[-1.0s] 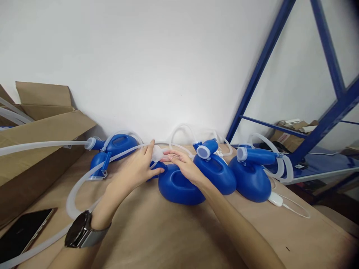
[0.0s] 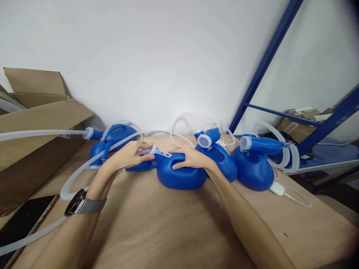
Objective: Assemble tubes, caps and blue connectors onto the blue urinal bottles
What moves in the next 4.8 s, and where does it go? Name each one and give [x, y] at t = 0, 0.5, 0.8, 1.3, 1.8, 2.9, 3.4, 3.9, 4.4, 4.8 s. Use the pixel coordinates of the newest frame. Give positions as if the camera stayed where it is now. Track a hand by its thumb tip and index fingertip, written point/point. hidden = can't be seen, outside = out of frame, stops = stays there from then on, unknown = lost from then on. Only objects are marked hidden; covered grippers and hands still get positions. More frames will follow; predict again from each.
blue urinal bottle: [181, 171] [182, 174] [183, 180] [183, 181] [183, 180] [182, 180] [184, 183] [185, 187] stops
translucent tube with screw cap: [68, 185] [63, 187] [63, 190] [92, 188] [89, 186] [87, 189] [56, 196] [64, 197] [66, 199] [74, 200]
left hand: [156, 156]/[155, 149] [155, 159]/[155, 153] [156, 160]/[159, 162] [155, 153]/[156, 159] [150, 166]/[158, 163] [149, 176]/[157, 164] [161, 160]/[162, 158] [163, 163]/[158, 169] [166, 163]/[158, 171] [163, 161]/[161, 166]
right hand: [171, 169]/[166, 153] [172, 173]/[166, 156] [176, 178]/[167, 162] [177, 178]/[167, 163] [176, 175]/[168, 163] [174, 173]/[167, 161] [173, 168]/[170, 162] [168, 167]/[173, 164] [166, 166]/[168, 161] [166, 165]/[166, 161]

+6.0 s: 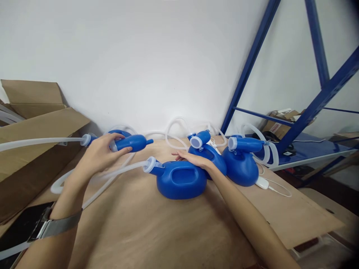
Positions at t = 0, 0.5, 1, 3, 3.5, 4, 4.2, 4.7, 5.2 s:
slim blue connector with handle: [132, 143] [107, 140] [92, 142] hidden [124, 143] [128, 148] [127, 149] [122, 155] [123, 153]
translucent tube with screw cap: [56, 187] [56, 187] [36, 179] [116, 161] [142, 165] [166, 143] [56, 172] [163, 149] [51, 171]
left hand: [132, 146]/[125, 139] [121, 142]/[116, 131] [120, 143]/[114, 131] unknown
right hand: [177, 151]/[171, 153] [162, 159]/[160, 152] [142, 151]/[149, 154] [176, 142]/[170, 144] [173, 143]/[168, 146] [169, 144]/[166, 150] [169, 144]/[166, 151] [165, 150]/[161, 152] [166, 146]/[161, 150]

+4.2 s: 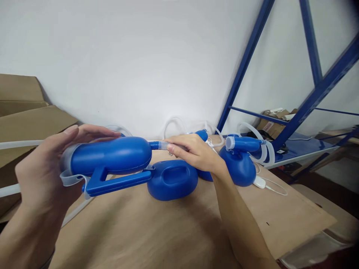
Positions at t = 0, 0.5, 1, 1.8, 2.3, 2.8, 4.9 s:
slim blue connector with handle: [109, 158] [104, 165] [108, 164] [119, 163] [99, 147] [102, 141] [128, 140]
translucent tube with screw cap: [8, 191] [159, 151] [1, 189] outside hidden hidden hidden
left hand: [82, 122]/[109, 131] [107, 148]/[108, 147] [112, 154]/[113, 147] [116, 150]/[121, 146] [87, 124]/[90, 129] [82, 121]/[89, 128] [126, 144]/[118, 140]
right hand: [166, 146]/[163, 152] [162, 152]/[157, 154] [163, 147]/[157, 152] [157, 147]/[153, 156] [170, 129]/[167, 136] [153, 135]/[146, 134] [171, 124]/[167, 126]

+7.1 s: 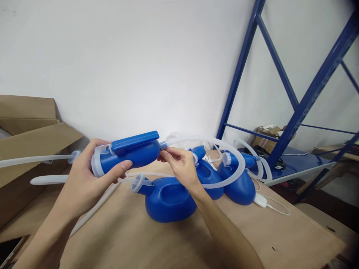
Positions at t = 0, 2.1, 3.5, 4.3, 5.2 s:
blue urinal bottle: [170, 200] [170, 200] [178, 191] [176, 192] [172, 201]
slim blue connector with handle: [129, 155] [118, 173] [164, 175] [159, 171] [159, 167]
translucent tube with screw cap: [48, 179] [176, 161] [96, 165] [113, 155] [126, 150]
left hand: [133, 161]/[114, 153] [98, 184]/[120, 174] [162, 189]/[160, 193] [154, 185]/[155, 187] [155, 183]/[165, 174]
right hand: [159, 150]/[157, 156] [187, 154]/[182, 148] [171, 180]/[167, 152] [166, 181]/[173, 150] [167, 182]/[162, 172]

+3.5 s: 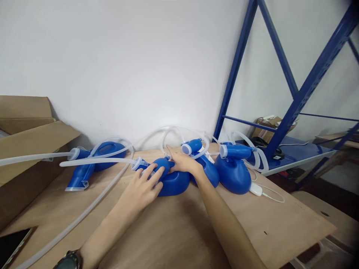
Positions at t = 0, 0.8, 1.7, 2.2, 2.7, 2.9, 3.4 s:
blue urinal bottle: [173, 182] [171, 184] [167, 192] [162, 192] [145, 190] [148, 197] [153, 193]
slim blue connector with handle: [158, 168] [153, 165] [153, 161] [151, 160] [140, 156] [144, 159] [148, 158]
translucent tube with screw cap: [93, 161] [109, 150] [122, 146] [138, 140] [174, 126] [180, 124] [172, 179]
left hand: [158, 182]/[156, 185] [150, 178]/[152, 179] [151, 176]/[160, 168] [150, 174]/[158, 164] [132, 172]/[138, 156] [143, 177]/[141, 155] [161, 185]/[143, 154]
right hand: [168, 173]/[164, 146] [163, 174]/[170, 144] [163, 174]/[159, 166] [163, 167]/[161, 158] [198, 160]/[199, 156] [209, 149]/[211, 152] outside/[139, 248]

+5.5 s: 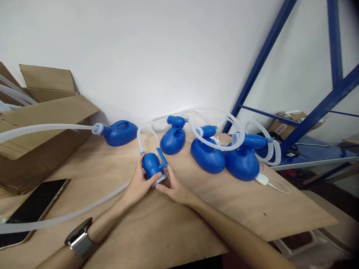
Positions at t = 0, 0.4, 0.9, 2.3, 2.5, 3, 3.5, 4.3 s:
wide blue connector with handle: [153, 167] [153, 172] [147, 177] [156, 172] [157, 172] [151, 167] [149, 167] [152, 170]
long translucent tube: [49, 225] [55, 216] [28, 237] [66, 225] [66, 225] [59, 226] [62, 222] [68, 217]
translucent connector lid: [159, 180] [161, 183] [156, 180] [169, 171] [169, 170] [167, 166] [163, 175] [166, 178]
right hand: [156, 182]/[159, 160] [164, 174]/[162, 159] [161, 172]/[150, 167] [167, 163]/[164, 165] [167, 164]/[165, 165] [167, 162]/[171, 155] [158, 172]/[163, 173] [161, 174]/[166, 178]

